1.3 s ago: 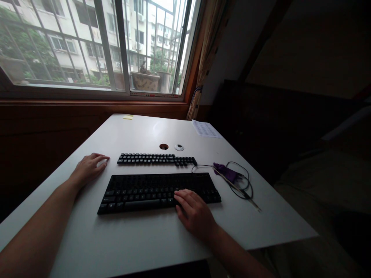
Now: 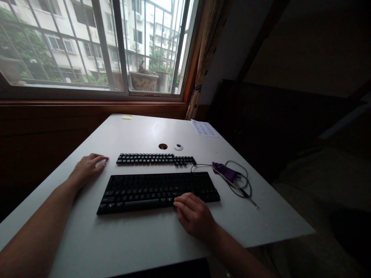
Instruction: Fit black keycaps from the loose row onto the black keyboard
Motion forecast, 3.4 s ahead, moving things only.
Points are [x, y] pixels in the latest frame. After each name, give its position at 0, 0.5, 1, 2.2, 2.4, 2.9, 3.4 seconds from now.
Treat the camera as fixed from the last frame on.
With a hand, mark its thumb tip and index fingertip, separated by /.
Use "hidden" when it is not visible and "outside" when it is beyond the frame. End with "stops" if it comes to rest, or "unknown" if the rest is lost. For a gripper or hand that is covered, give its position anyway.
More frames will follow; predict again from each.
right hand: [179, 208]/[171, 206] [178, 208]/[170, 206] [178, 210]/[171, 207] [188, 171]/[184, 168] [184, 167]/[179, 163] [181, 167]/[176, 164] [175, 167]/[174, 166]

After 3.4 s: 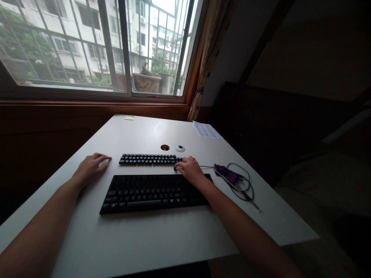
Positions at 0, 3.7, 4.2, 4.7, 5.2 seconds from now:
right hand: [177, 168]/[176, 167] [205, 185]/[210, 174] stops

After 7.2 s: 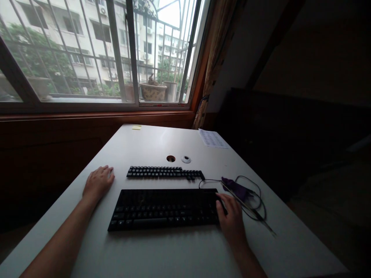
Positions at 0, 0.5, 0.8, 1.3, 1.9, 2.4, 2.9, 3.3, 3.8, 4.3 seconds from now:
black keycap: [189, 179] [189, 179] [188, 179] [188, 181] [188, 180] [198, 187] [216, 204] [213, 203] [213, 205] hidden
right hand: [218, 202]/[216, 195] [196, 182]/[191, 178] [192, 183]/[189, 178] [191, 185]/[188, 181] [191, 183]/[189, 180] [200, 188]/[197, 187] [219, 206]/[214, 205] [217, 205]/[211, 203] [216, 206]/[211, 205] [219, 201]/[220, 191]

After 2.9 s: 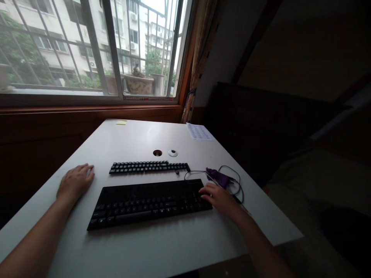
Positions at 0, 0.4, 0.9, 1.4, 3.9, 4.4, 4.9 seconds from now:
right hand: [202, 195]/[198, 194] [201, 194]/[196, 193] [200, 195]/[195, 194] [203, 190]/[204, 181] [194, 205]/[192, 195] stops

